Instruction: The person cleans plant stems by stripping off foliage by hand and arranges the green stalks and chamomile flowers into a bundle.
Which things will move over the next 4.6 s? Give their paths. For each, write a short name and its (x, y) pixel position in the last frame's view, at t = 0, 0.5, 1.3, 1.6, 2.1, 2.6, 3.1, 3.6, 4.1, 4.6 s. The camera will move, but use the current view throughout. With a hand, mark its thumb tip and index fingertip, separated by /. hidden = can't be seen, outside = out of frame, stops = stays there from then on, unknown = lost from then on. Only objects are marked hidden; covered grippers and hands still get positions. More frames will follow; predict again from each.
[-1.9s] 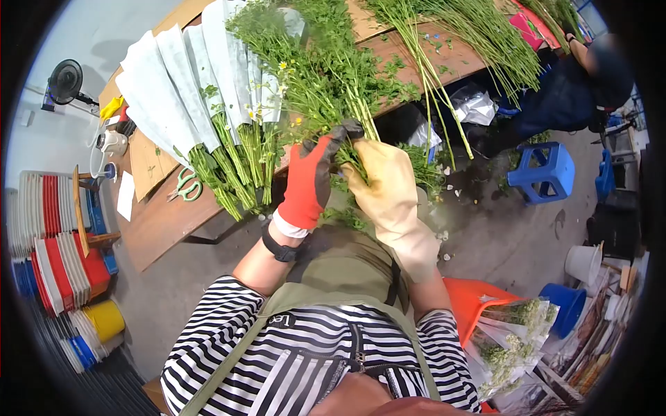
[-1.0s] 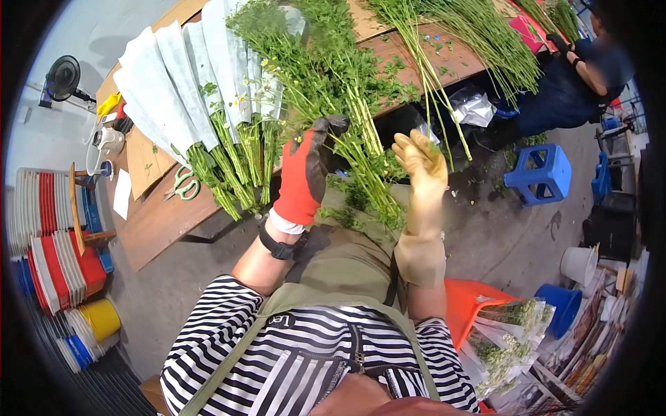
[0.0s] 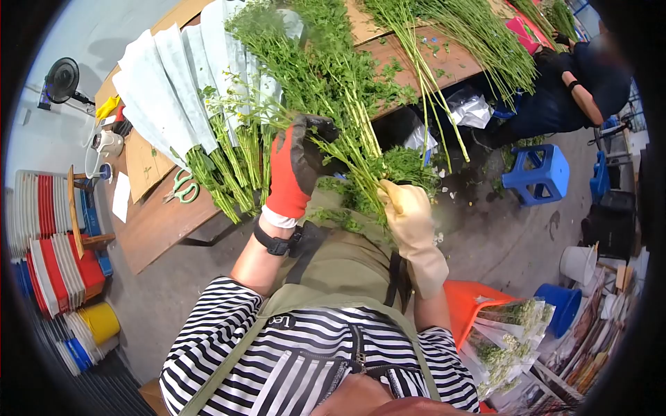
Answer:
chamomile stem with white flowers: (333, 151) (335, 143) (330, 144) (334, 143) (285, 162) (311, 138) (368, 174) (396, 198) (349, 146) (443, 48)
left hand: (307, 126)/(319, 121) (322, 125)/(333, 115) (302, 117)/(321, 116) (304, 116)/(323, 116) (222, 92)/(233, 95) (214, 81)/(231, 83) (363, 164)/(365, 147) (385, 181)/(398, 158) (237, 96)/(248, 82) (262, 134)/(275, 129)
right hand: (392, 201)/(385, 187) (394, 208)/(394, 200) (392, 207)/(393, 203) (403, 207)/(399, 206) (405, 234)/(407, 235) (369, 192)/(393, 148) (409, 211)/(408, 205) (421, 215)/(419, 206) (445, 232)/(442, 232) (453, 119)/(461, 119)

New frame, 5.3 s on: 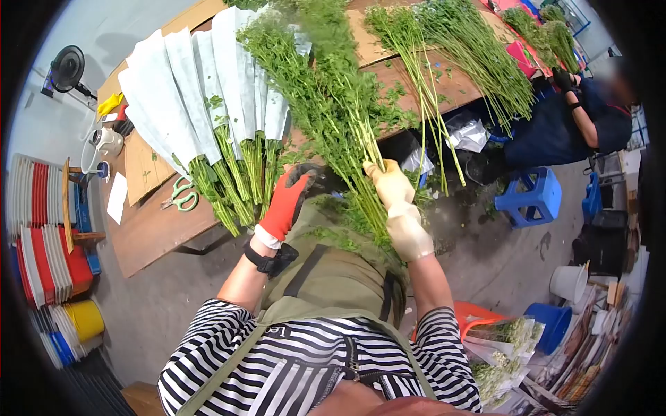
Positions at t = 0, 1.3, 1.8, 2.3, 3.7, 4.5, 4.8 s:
bunch of leafy chamomile stems: (349, 99) (318, 115) (316, 122) (338, 108) (408, 111) (397, 119) (397, 119)
chamomile stem with white flowers: hidden hidden hidden hidden (374, 143) (402, 152) (377, 173)
left hand: (311, 173)/(319, 170) (327, 185)/(334, 180) (334, 161)/(344, 157) (322, 166)/(323, 164) (340, 72)/(369, 74) (347, 118)/(361, 112) (384, 171)/(387, 129)
right hand: (369, 164)/(380, 165) (380, 175)/(390, 177) (403, 199)/(409, 192) (420, 205)/(424, 202) (430, 229)/(433, 215) (420, 224)/(417, 224) (398, 238)/(398, 227)

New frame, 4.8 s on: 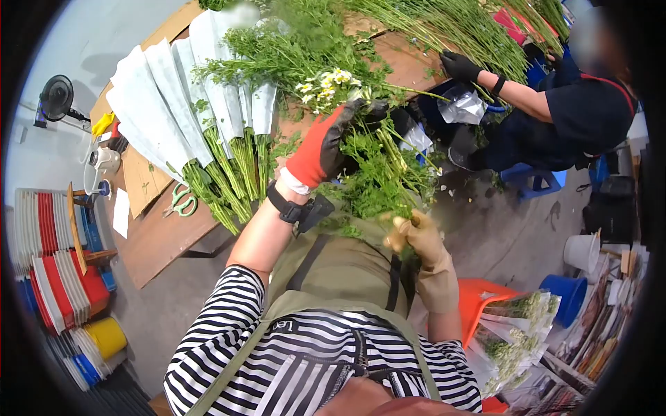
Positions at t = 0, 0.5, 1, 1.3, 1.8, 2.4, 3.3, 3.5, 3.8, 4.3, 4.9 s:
chamomile stem with white flowers: (366, 154) (346, 161) (352, 177) (305, 155) (355, 178) (360, 185) (391, 194) (369, 154) (394, 161) (500, 160) (468, 53)
left hand: (370, 151)/(369, 107) (316, 91)/(328, 105) (337, 110)/(356, 126) (205, 76)/(220, 81) (317, 110)/(335, 132) (349, 148)/(358, 144) (369, 157)/(381, 139) (316, 79)/(334, 77) (333, 112)/(344, 95) (331, 150)/(314, 115) (314, 161)/(307, 122)
right hand: (397, 220)/(397, 208) (391, 212)/(390, 205) (355, 189)/(360, 190) (418, 234)/(423, 235) (359, 193)/(363, 166) (362, 204)/(358, 196) (413, 252)/(411, 248) (428, 278)/(428, 268) (445, 278)/(442, 271) (467, 271)/(463, 268) (497, 134)/(496, 138)

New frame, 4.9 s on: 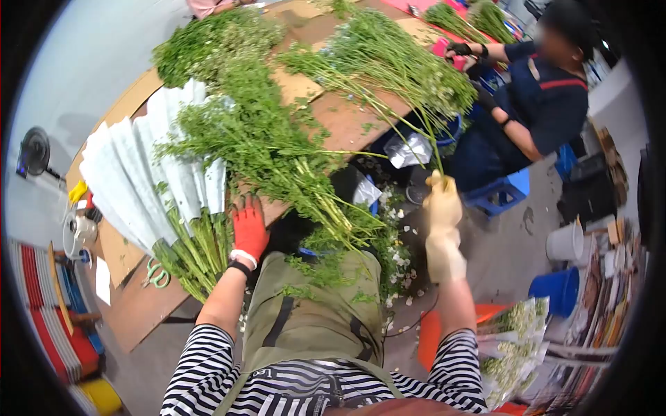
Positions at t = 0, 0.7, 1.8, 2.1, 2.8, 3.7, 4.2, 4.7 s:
bunch of leafy chamomile stems: (276, 158) (276, 158) (261, 148) (269, 149) (285, 168) stops
chamomile stem with white flowers: (395, 104) (359, 89) hidden hidden hidden hidden hidden hidden
branching chamomile stem: hidden hidden hidden (284, 168) (313, 209) (292, 279) (297, 295) (289, 287)
left hand: (268, 231)/(255, 197) (265, 228)/(255, 195) (257, 219)/(254, 196) (258, 219)/(254, 197) (267, 229)/(257, 205) (268, 265)/(270, 245) (268, 260)/(266, 240) (230, 248)/(240, 244)
right hand: (434, 177)/(434, 180) (337, 165)/(342, 145) (297, 180)/(304, 171) (330, 204)/(334, 194) (355, 266)/(361, 258) (302, 280)/(297, 260) (309, 294)/(310, 265) (326, 305)/(337, 302)

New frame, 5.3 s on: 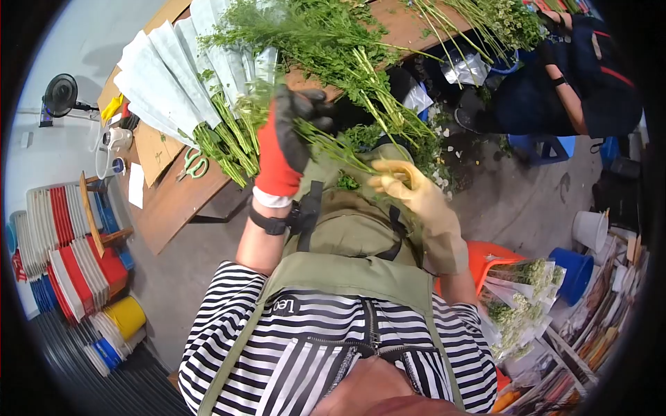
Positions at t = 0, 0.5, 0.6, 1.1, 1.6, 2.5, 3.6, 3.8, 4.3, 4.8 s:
branching chamomile stem: (338, 152) (335, 164) (337, 165) (341, 162) (336, 151) (366, 128) (357, 144) (354, 142) (373, 129) (364, 140)
left hand: (273, 90)/(298, 105) (270, 103)/(291, 119) (273, 100)/(295, 118) (295, 105)/(316, 126) (284, 90)/(308, 94) (339, 140)/(330, 113) (329, 129)/(317, 116) (303, 120)/(306, 115) (307, 129)/(287, 110) (342, 138)/(318, 110)
right hand: (393, 179)/(387, 166) (380, 188)/(379, 186) (383, 179)/(382, 180) (357, 175)/(353, 174) (379, 177)/(372, 173) (409, 183)/(398, 171) (411, 190)/(405, 178) (411, 185)/(408, 173) (420, 182)/(417, 169) (410, 191)/(405, 176)

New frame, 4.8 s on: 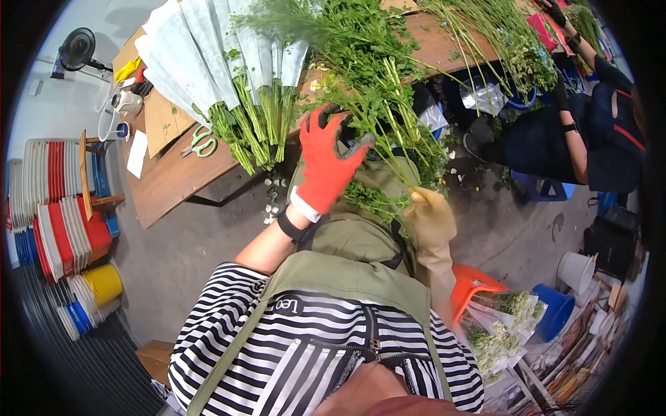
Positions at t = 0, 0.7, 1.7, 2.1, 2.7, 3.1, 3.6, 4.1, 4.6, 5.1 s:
branching chamomile stem: (385, 151) (397, 142) (389, 156) (384, 155) (375, 160) (386, 177) (376, 162) (359, 152) (385, 196) (331, 136)
left hand: (366, 145)/(348, 113) (327, 124)/(309, 94) (361, 128)/(340, 104) (306, 100)/(299, 89) (365, 149)/(356, 135) (390, 189)/(385, 162) (361, 148)/(369, 145) (329, 121)/(348, 134) (381, 192)/(385, 159) (262, 100)/(283, 97)
right hand: (418, 208)/(416, 193) (433, 199)/(436, 188) (419, 200)/(426, 189) (419, 205)/(427, 196) (413, 195)/(418, 180) (399, 157)/(407, 139) (439, 168)/(434, 171) (468, 182)/(484, 170) (400, 194)/(397, 181) (430, 218)/(426, 218)

